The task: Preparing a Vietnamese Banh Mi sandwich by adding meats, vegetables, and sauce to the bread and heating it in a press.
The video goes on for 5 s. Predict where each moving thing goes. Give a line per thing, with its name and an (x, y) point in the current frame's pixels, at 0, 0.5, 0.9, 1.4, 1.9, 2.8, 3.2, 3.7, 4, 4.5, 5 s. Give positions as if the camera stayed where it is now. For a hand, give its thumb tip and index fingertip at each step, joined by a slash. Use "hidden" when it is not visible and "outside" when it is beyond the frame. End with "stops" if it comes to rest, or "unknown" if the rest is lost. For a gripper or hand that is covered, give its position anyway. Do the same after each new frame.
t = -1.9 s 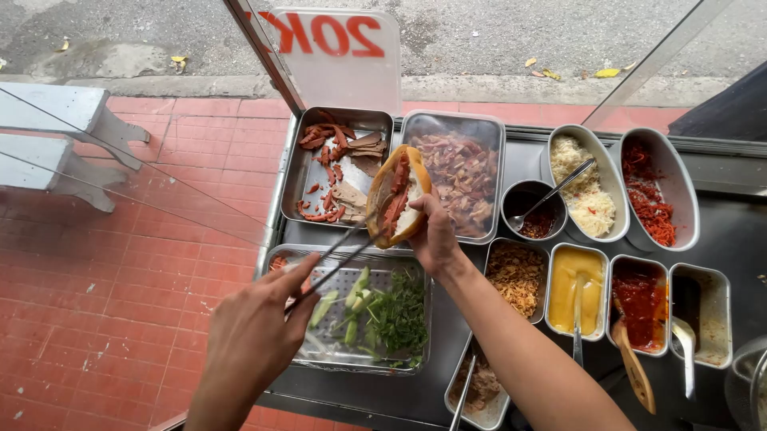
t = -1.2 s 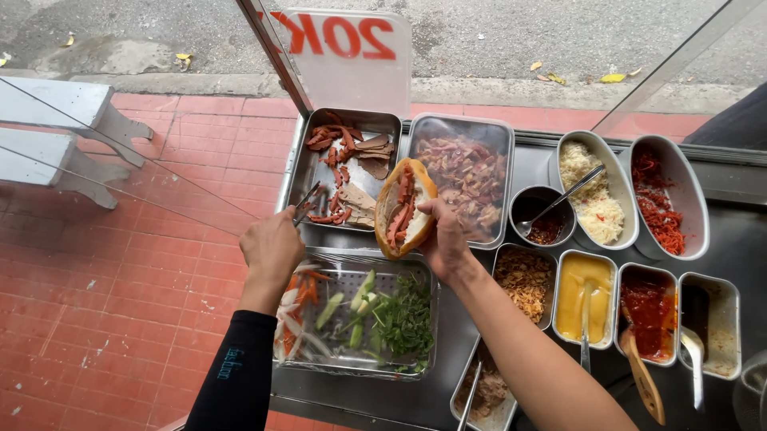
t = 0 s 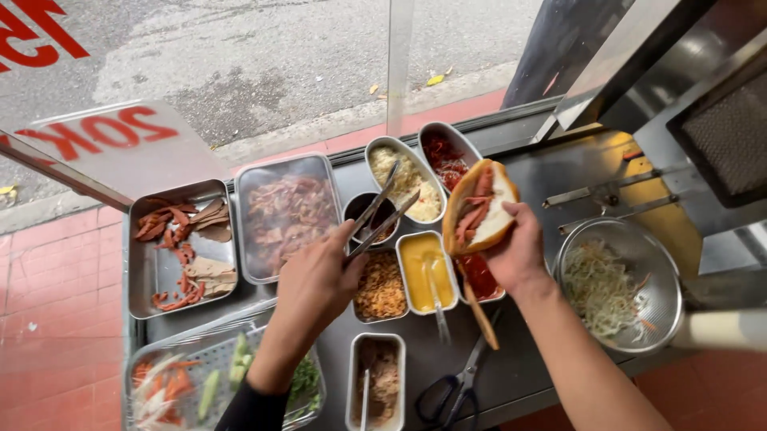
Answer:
split baguette sandwich: (479, 207) (531, 186) (512, 182) (497, 185) (508, 200) (497, 223) (512, 213) (511, 228) (508, 239) (485, 243) (426, 257)
metal tongs: (374, 224) (431, 200) (431, 197) (468, 201) (502, 214) (494, 218) (513, 248) (506, 255) (504, 277) (477, 294) (289, 352)
portion of shredded white topping: hidden hidden (451, 177) (513, 165) (535, 179) (494, 227) (512, 215) (510, 232) (508, 241) (486, 247) (428, 260)
left hand: (363, 258)/(350, 221) (421, 218)/(426, 205) (422, 220)/(419, 213) (461, 231)/(451, 204) (490, 247)/(486, 214) (485, 251)/(485, 219) (497, 287)/(496, 230) (502, 294)/(495, 254) (500, 322)/(490, 269) (480, 331)/(460, 287) (310, 395)/(291, 375)
right hand: (505, 202)/(479, 186) (556, 173)/(527, 168) (536, 167)/(508, 163) (512, 176)/(486, 172) (535, 195)/(501, 191) (525, 220)/(499, 208) (542, 208)/(506, 198) (538, 232)/(513, 200) (537, 234)/(495, 220) (515, 235)/(472, 222) (452, 248)/(416, 236)

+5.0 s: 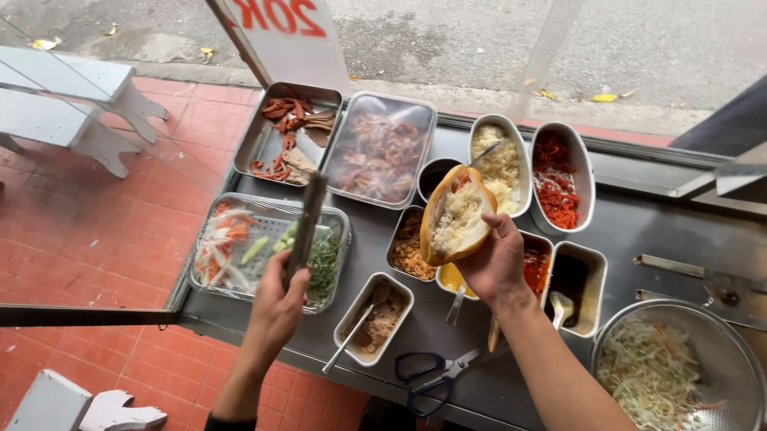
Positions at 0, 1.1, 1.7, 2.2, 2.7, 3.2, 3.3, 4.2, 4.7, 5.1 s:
split baguette sandwich: (458, 214) (451, 187) (431, 181) (412, 170) (399, 151) (372, 158) (377, 160) (400, 193) (484, 252) (526, 325)
metal tongs: (304, 231) (416, 35) (338, 120) (347, 166) (321, 166) (334, 160) (332, 169) (368, 203) (437, 265) (463, 357)
clear plastic lid: (381, 148) (402, 55) (380, 53) stops
portion of shredded white topping: (459, 218) (450, 190) (431, 183) (412, 171) (397, 152) hidden hidden hidden hidden hidden
portion of pink meat strips: hidden hidden hidden hidden (343, 146) (362, 130) (378, 152) (398, 182) (484, 245) (527, 315)
left hand: (303, 270)/(299, 252) (373, 19)/(378, 21) (334, 136)/(316, 118) (342, 176)/(346, 167) (310, 180)/(318, 160) (319, 180)/(324, 162) (319, 197)/(321, 160) (333, 232)/(353, 196) (381, 288)/(408, 262) (410, 396)/(427, 355)
right hand: (485, 213)/(460, 194) (472, 186)/(465, 173) (449, 175)/(442, 169) (423, 161)/(429, 161) (405, 146)/(424, 133) (386, 161)/(377, 151) (393, 160)/(382, 149) (429, 193)/(406, 179) (526, 267)/(501, 233) (578, 356)/(532, 291)

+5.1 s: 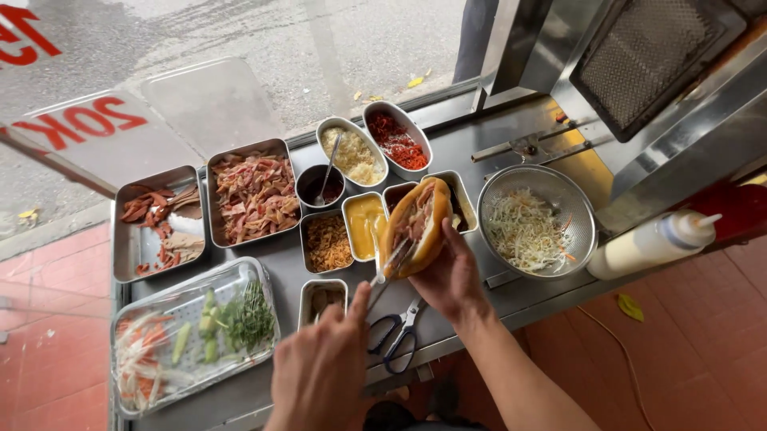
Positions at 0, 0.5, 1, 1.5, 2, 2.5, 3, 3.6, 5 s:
split baguette sandwich: (416, 227) (377, 274) (257, 218) (206, 209) (199, 208) (193, 235) (228, 248) (203, 315) (174, 335)
metal tongs: (386, 275) (360, 299) (124, 283) (103, 229) (110, 247) (152, 249) (172, 280) (146, 333) (104, 380)
portion of pink meat strips: (412, 220) (373, 272) (257, 221) (206, 214) (196, 213) (188, 239) (229, 254) (204, 317) (175, 338)
left hand: (362, 326)/(362, 292) (347, 349)/(340, 296) (137, 309)/(123, 267) (106, 249)/(94, 250) (90, 265)/(103, 257) (137, 291)/(141, 256) (167, 321)/(155, 281) (160, 363)/(146, 354) (114, 411)/(110, 418)
right hand: (449, 221)/(412, 207) (407, 261)/(366, 258) (273, 201)/(256, 198) (213, 186)/(216, 196) (210, 179)/(208, 198) (215, 207)/(195, 226) (247, 221)/(224, 236) (203, 286)/(181, 289) (172, 309)/(162, 313)

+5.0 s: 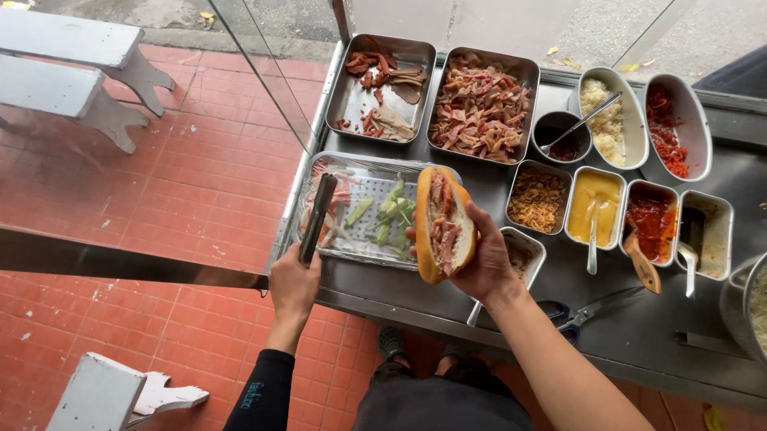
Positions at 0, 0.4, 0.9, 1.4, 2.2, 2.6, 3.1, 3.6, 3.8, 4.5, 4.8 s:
split baguette sandwich: (445, 224) (437, 231) (436, 231) (437, 229) (399, 202) (408, 193) (421, 208) (443, 200) (430, 202) (417, 185) (435, 178)
metal tongs: (315, 220) (329, 220) (362, 217) (357, 116) (312, 245) (314, 243) (393, 232) (345, 252) (331, 252) (386, 234) (411, 225)
clear plastic wrap: (369, 212) (369, 213) (368, 197) (377, 180) stops
portion of pink meat strips: (443, 227) (439, 233) (437, 233) (438, 230) (398, 206) (404, 200) hidden hidden hidden hidden hidden
portion of pickled carrot and radish: hidden hidden hidden hidden hidden hidden hidden hidden (341, 213) (412, 179) (430, 184)
left hand: (316, 252)/(308, 255) (311, 245)/(307, 233) (326, 244)/(324, 226) (352, 153)/(322, 120) (307, 278)/(298, 252) (309, 271)/(299, 244) (391, 263)/(379, 220) (350, 288)/(325, 253) (336, 282)/(315, 254) (375, 268)/(367, 237) (406, 265)/(400, 218)
right hand: (470, 201)/(429, 195) (459, 205)/(423, 203) (457, 205)/(423, 206) (459, 211)/(428, 209) (418, 186)/(394, 187) (424, 182)/(415, 171) (448, 199)/(413, 193) (465, 192)/(435, 191) (452, 192)/(423, 194) (433, 179)/(418, 164) (468, 161)/(428, 163)

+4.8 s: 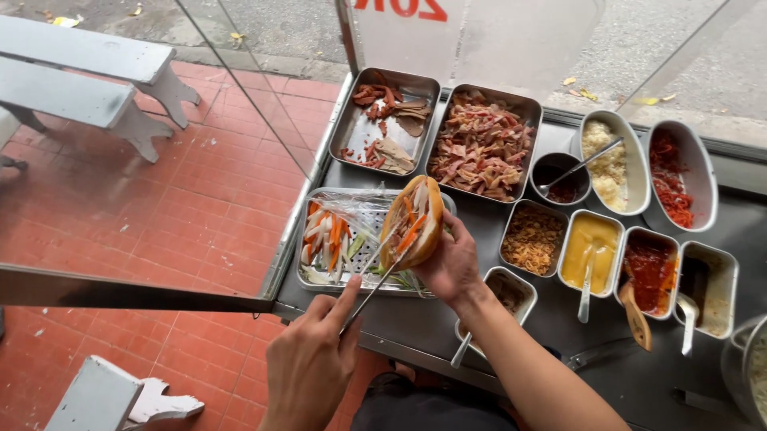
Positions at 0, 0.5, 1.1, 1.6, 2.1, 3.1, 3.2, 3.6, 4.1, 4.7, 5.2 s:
split baguette sandwich: (411, 224) (427, 224) (463, 223) (469, 198) (449, 205) (447, 259) (437, 257) (437, 253) (450, 235) (446, 230) (438, 227)
metal tongs: (372, 279) (405, 283) (411, 250) (351, 144) (342, 147) (366, 287) (367, 289) (362, 294) (370, 278) (347, 281) (324, 286)
portion of pickled carrot and radish: (410, 227) (426, 222) (465, 229) (469, 209) (450, 216) (450, 265) (439, 263) (443, 257) (456, 240) (448, 239) (441, 233)
bunch of green herbs: hidden hidden hidden hidden hidden hidden hidden hidden hidden (384, 250) (359, 249)
left hand: (363, 320)/(361, 270) (382, 336)/(384, 285) (386, 286)/(392, 246) (330, 156)/(336, 149) (328, 166)/(330, 146) (355, 312)/(356, 293) (356, 314)/(357, 295) (351, 326)/(341, 295) (358, 310)/(357, 282) (340, 307)/(330, 280) (311, 320)/(307, 295)
right hand: (443, 209)/(406, 207) (464, 213)/(426, 211) (498, 210)/(460, 202) (505, 186)/(463, 180) (483, 189)/(449, 182) (475, 225)/(431, 229) (468, 227)/(422, 235) (476, 231)/(435, 227) (490, 214)/(449, 208) (482, 209)/(442, 209) (454, 217)/(429, 213)

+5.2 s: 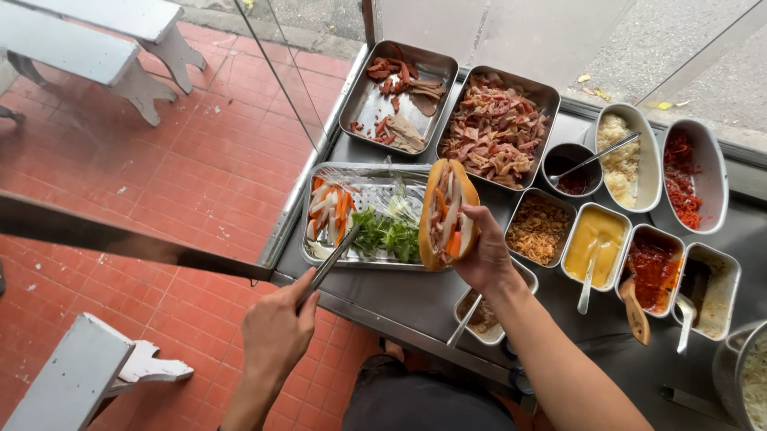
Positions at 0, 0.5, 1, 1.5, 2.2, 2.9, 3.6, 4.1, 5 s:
split baguette sandwich: (447, 214) (433, 217) (488, 223) (559, 254) (602, 279) (565, 335) (456, 297) (508, 344) outside
metal tongs: (328, 263) (388, 254) (455, 268) (549, 269) (434, 329) (420, 165) (319, 276) (352, 246) (488, 287)
perforated metal vegetable tray: (381, 217) (381, 217) (381, 217) (381, 217) (381, 217) (381, 217) (370, 231) (375, 234) (375, 234)
clear plastic wrap: (381, 190) (381, 190) (381, 190) (381, 190) (381, 190) (400, 205) (369, 227) (384, 231) (384, 231)
portion of pickled carrot and radish: (448, 221) (422, 242) hidden hidden hidden hidden hidden hidden hidden
bunch of green herbs: (367, 230) (437, 205) (498, 212) (549, 241) (586, 270) (560, 324) (454, 282) (513, 327) outside
left hand: (313, 295)/(310, 271) (373, 289)/(369, 258) (435, 303)/(441, 258) (517, 330)/(518, 284) (452, 342)/(448, 278) (385, 188)/(392, 158) (287, 292)/(289, 281) (344, 286)/(316, 244) (467, 334)/(478, 290)
right hand: (466, 205)/(439, 200) (460, 215)/(423, 202) (515, 225)/(483, 208) (615, 255)/(544, 225) (638, 275)/(597, 254) (604, 338)/(562, 303) (486, 288)/(460, 266) (579, 351)/(505, 305) outside

